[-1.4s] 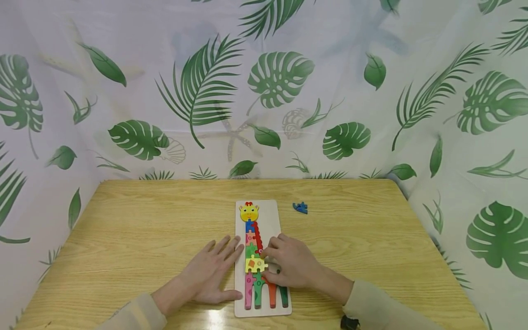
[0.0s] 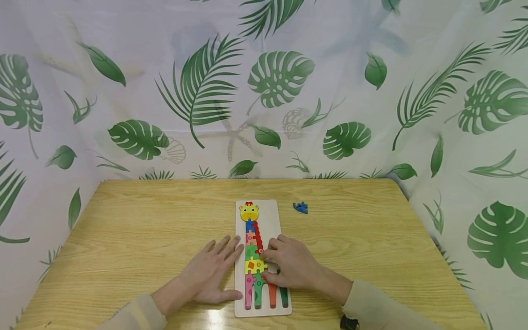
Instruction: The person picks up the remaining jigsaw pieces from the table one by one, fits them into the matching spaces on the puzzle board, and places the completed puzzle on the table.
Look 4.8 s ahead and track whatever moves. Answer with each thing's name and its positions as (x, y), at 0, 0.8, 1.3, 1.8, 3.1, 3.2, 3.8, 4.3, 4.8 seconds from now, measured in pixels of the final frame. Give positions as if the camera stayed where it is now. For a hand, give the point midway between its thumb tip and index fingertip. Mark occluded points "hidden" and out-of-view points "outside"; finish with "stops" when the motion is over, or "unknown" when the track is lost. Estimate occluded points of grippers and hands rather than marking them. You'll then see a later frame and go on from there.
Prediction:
right hand: (269, 259) (270, 259) (270, 255) (274, 245) (294, 219) (295, 217) (301, 210) (304, 206) (305, 206)

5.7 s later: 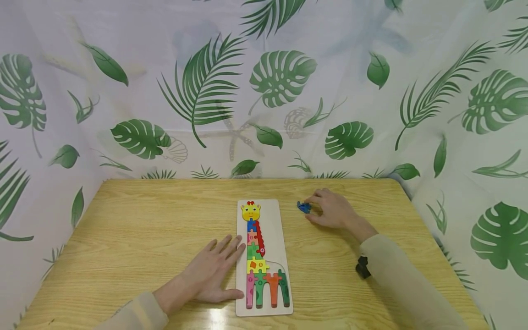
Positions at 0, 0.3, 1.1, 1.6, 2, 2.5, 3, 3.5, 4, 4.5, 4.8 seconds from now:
blue jigsaw piece: (304, 208) (306, 209) (307, 213) (308, 215) (308, 218) (308, 219) stops
right hand: (310, 206) (311, 208) (313, 213) (314, 215) (315, 217) (316, 219) (317, 222) (313, 218) stops

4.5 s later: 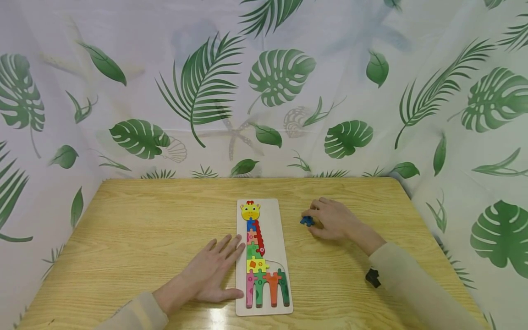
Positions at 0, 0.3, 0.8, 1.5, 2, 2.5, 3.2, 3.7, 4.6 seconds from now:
blue jigsaw piece: (308, 221) (308, 222) (309, 222) (310, 223) (310, 224) (310, 227) (306, 230) (303, 234) (296, 243)
right hand: (310, 217) (310, 218) (311, 219) (311, 220) (312, 221) (311, 223) (307, 227) (304, 231) (298, 239)

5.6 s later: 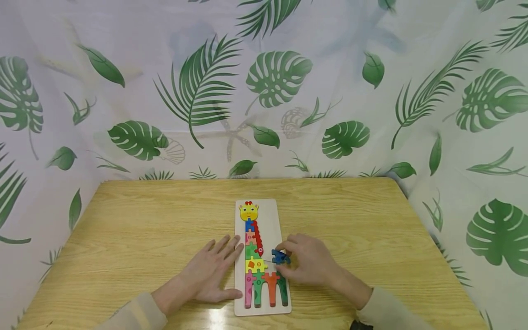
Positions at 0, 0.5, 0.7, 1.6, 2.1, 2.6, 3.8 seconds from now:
blue jigsaw piece: (280, 258) (276, 262) (275, 262) (275, 264) (274, 266) (274, 266) hidden
right hand: (283, 253) (279, 256) (277, 257) stops

